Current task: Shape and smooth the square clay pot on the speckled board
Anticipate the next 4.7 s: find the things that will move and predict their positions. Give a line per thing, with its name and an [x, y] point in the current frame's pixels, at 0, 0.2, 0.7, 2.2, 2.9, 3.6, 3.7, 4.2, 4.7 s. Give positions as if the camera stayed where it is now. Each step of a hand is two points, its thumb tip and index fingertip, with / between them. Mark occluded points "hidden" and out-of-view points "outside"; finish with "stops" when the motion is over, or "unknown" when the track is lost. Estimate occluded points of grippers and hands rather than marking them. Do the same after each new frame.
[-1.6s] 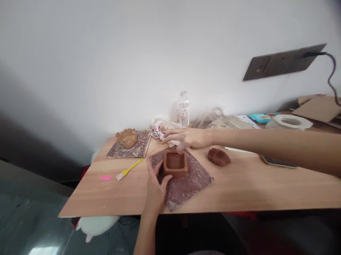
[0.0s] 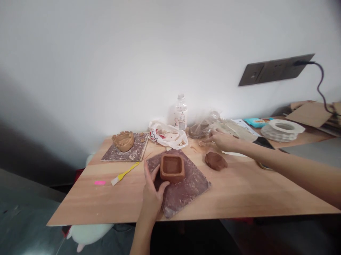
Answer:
right hand: [211, 141]/[201, 140] [209, 143]/[201, 144] [202, 147]/[188, 152] [186, 170]/[184, 180] [213, 144]/[203, 144] [198, 148]/[191, 147] [185, 165]/[181, 160] [162, 193]/[173, 180] [159, 190]/[172, 181]

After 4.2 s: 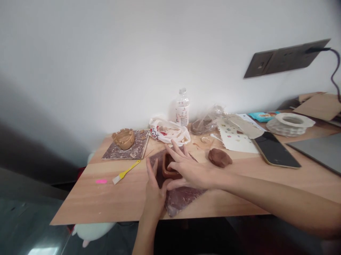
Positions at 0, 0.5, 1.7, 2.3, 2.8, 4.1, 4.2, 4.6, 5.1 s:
left hand: [169, 177]/[146, 158] [169, 176]/[146, 157] [168, 175]/[146, 157] [168, 176]/[145, 159] [168, 176]/[144, 160] [169, 176]/[146, 159] [169, 176]/[146, 159] [170, 176]/[144, 158] [145, 155]/[149, 147]
right hand: [165, 192]/[175, 179] [162, 190]/[175, 180] [182, 191]/[186, 174] [182, 189]/[185, 170] [181, 198]/[182, 173] [197, 163]/[179, 161] [197, 162]/[179, 160] [198, 153]/[178, 152] [187, 160]/[187, 137]

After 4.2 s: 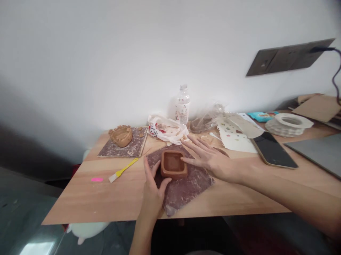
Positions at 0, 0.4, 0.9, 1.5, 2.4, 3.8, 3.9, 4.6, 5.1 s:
left hand: [167, 175]/[144, 157] [168, 175]/[142, 157] [143, 153]/[147, 144] [150, 157]/[147, 145] [147, 156]/[147, 146] unknown
right hand: [197, 161]/[178, 159] [197, 152]/[177, 150] [186, 159]/[187, 136] [185, 159]/[178, 146] [165, 165]/[162, 151] [158, 167]/[160, 155] [164, 163]/[167, 150] [177, 161]/[184, 155] [181, 166]/[187, 159]

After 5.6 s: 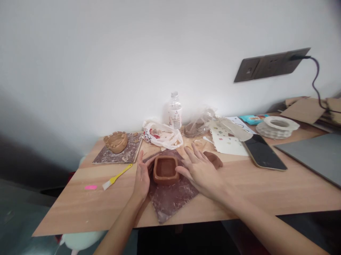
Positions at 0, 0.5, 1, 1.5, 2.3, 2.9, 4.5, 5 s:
right hand: [175, 167]/[179, 163] [195, 175]/[174, 168] [194, 168]/[172, 166] [185, 165]/[171, 166] [192, 189]/[176, 177] [192, 179]/[174, 173] [168, 188]/[161, 175] [180, 195]/[163, 185]

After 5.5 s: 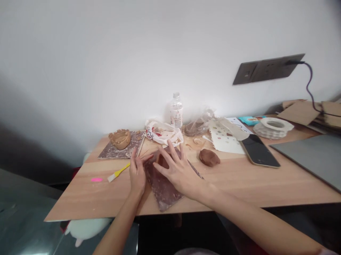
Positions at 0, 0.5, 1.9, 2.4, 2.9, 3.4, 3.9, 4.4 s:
left hand: [138, 156]/[135, 149] [153, 174]/[133, 164] [155, 174]/[132, 163] [145, 171]/[127, 165] [144, 170]/[126, 165] [147, 171]/[130, 163] [162, 176]/[136, 161] [162, 176]/[138, 161]
right hand: [166, 173]/[154, 164] [174, 175]/[166, 174] [164, 179]/[160, 169] [192, 174]/[174, 165] [187, 154]/[171, 150] [189, 152]/[174, 151] [209, 142]/[197, 139] [203, 142]/[196, 142]

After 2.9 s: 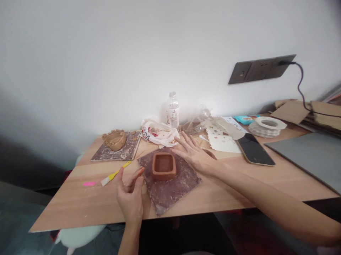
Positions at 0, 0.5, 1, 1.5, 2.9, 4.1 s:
left hand: [140, 173]/[121, 167] [143, 173]/[125, 165] [158, 178]/[131, 163] [159, 178]/[133, 162] [159, 180]/[132, 163] [155, 176]/[123, 163]
right hand: [184, 154]/[168, 150] [187, 152]/[170, 152] [206, 141]/[194, 139] [200, 142]/[193, 142] [172, 159]/[161, 162] [234, 140]/[269, 128]

